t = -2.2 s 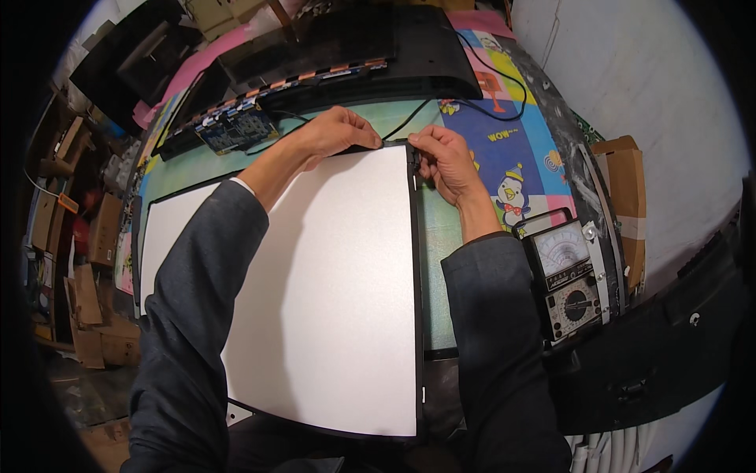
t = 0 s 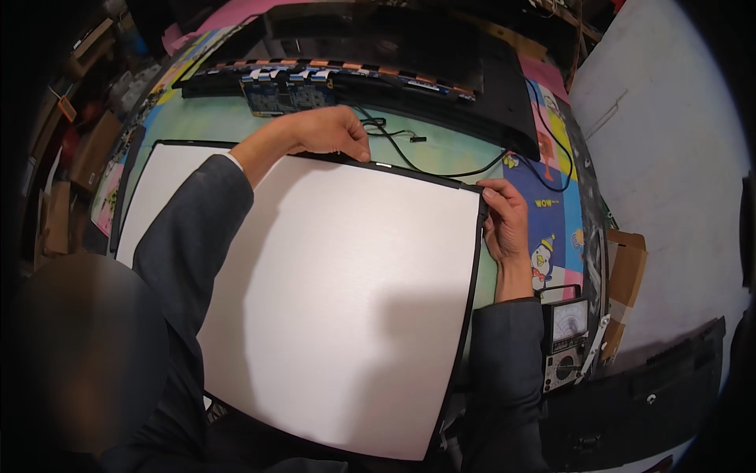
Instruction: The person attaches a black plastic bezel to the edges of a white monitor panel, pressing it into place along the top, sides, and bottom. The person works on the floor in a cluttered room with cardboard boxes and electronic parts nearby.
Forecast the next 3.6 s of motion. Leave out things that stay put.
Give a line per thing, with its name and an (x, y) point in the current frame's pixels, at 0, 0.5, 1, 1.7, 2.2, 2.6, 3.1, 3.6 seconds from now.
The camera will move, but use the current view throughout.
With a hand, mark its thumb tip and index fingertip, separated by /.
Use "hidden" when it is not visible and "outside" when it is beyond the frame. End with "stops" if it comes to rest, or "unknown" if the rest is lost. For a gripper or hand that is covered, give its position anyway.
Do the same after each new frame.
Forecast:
black plastic bezel strip: (317, 156) (319, 159) (293, 153) (315, 152) (307, 134) (324, 135) (289, 143) (281, 139)
left hand: (370, 158)/(364, 160) (368, 157)/(362, 156) (315, 153)/(314, 154) (231, 436)/(242, 428) (214, 432)/(235, 437) (122, 172)/(131, 176) (175, 131)/(180, 140) (170, 134)/(175, 143)
right hand: (487, 190)/(482, 185) (488, 189)/(484, 183) (493, 188)/(489, 188) (492, 177)/(481, 191) (504, 163)/(492, 183) (532, 188)/(516, 203) (534, 202)/(520, 205) (538, 209)/(526, 216)

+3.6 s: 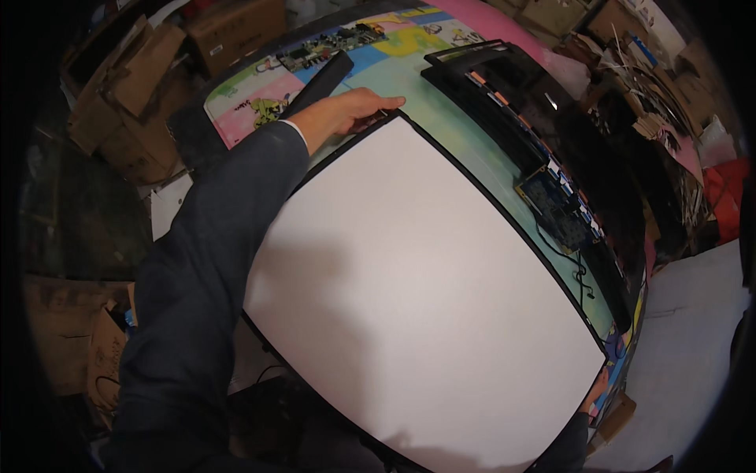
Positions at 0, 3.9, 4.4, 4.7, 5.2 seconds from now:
right hand: (605, 365)/(595, 364) (603, 365)/(595, 368) (602, 363)/(597, 362) (602, 363)/(599, 360) (619, 375)/(610, 379)

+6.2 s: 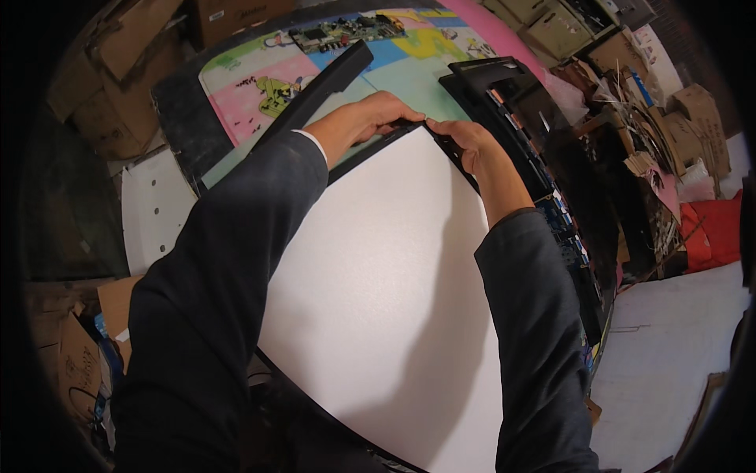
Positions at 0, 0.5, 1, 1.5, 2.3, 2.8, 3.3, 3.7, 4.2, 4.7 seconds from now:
black plastic bezel strip: (478, 189) (467, 183) (466, 179) (500, 215) (491, 216) (476, 195) (496, 217) (498, 223) stops
right hand: (427, 122)/(431, 132) (424, 121)/(428, 128) (432, 124)/(432, 121) (433, 128)/(430, 127) (432, 126)/(427, 121) (429, 128)/(428, 124) (430, 127)/(430, 116) (437, 125)/(437, 122) stops

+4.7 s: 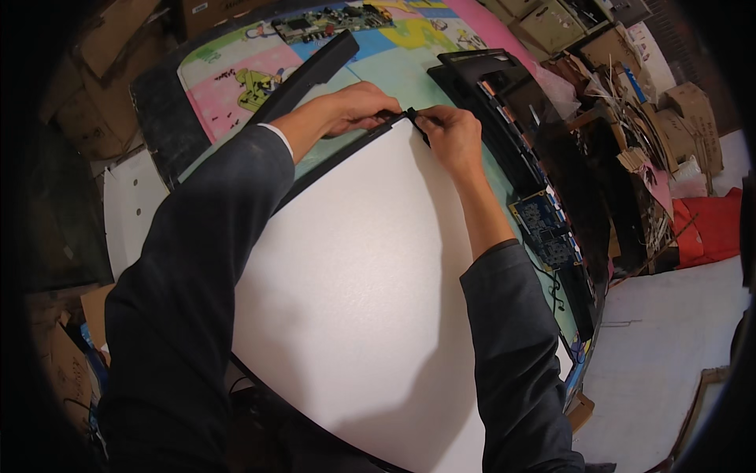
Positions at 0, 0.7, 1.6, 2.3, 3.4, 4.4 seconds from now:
black plastic bezel strip: (489, 221) (485, 221) (487, 223) (488, 223) (477, 209) (483, 216)
right hand: (423, 119)/(423, 114) (422, 118)/(416, 113) (420, 122)/(416, 119) (416, 120)/(413, 111) (408, 109)/(410, 118) (422, 115)/(415, 106)

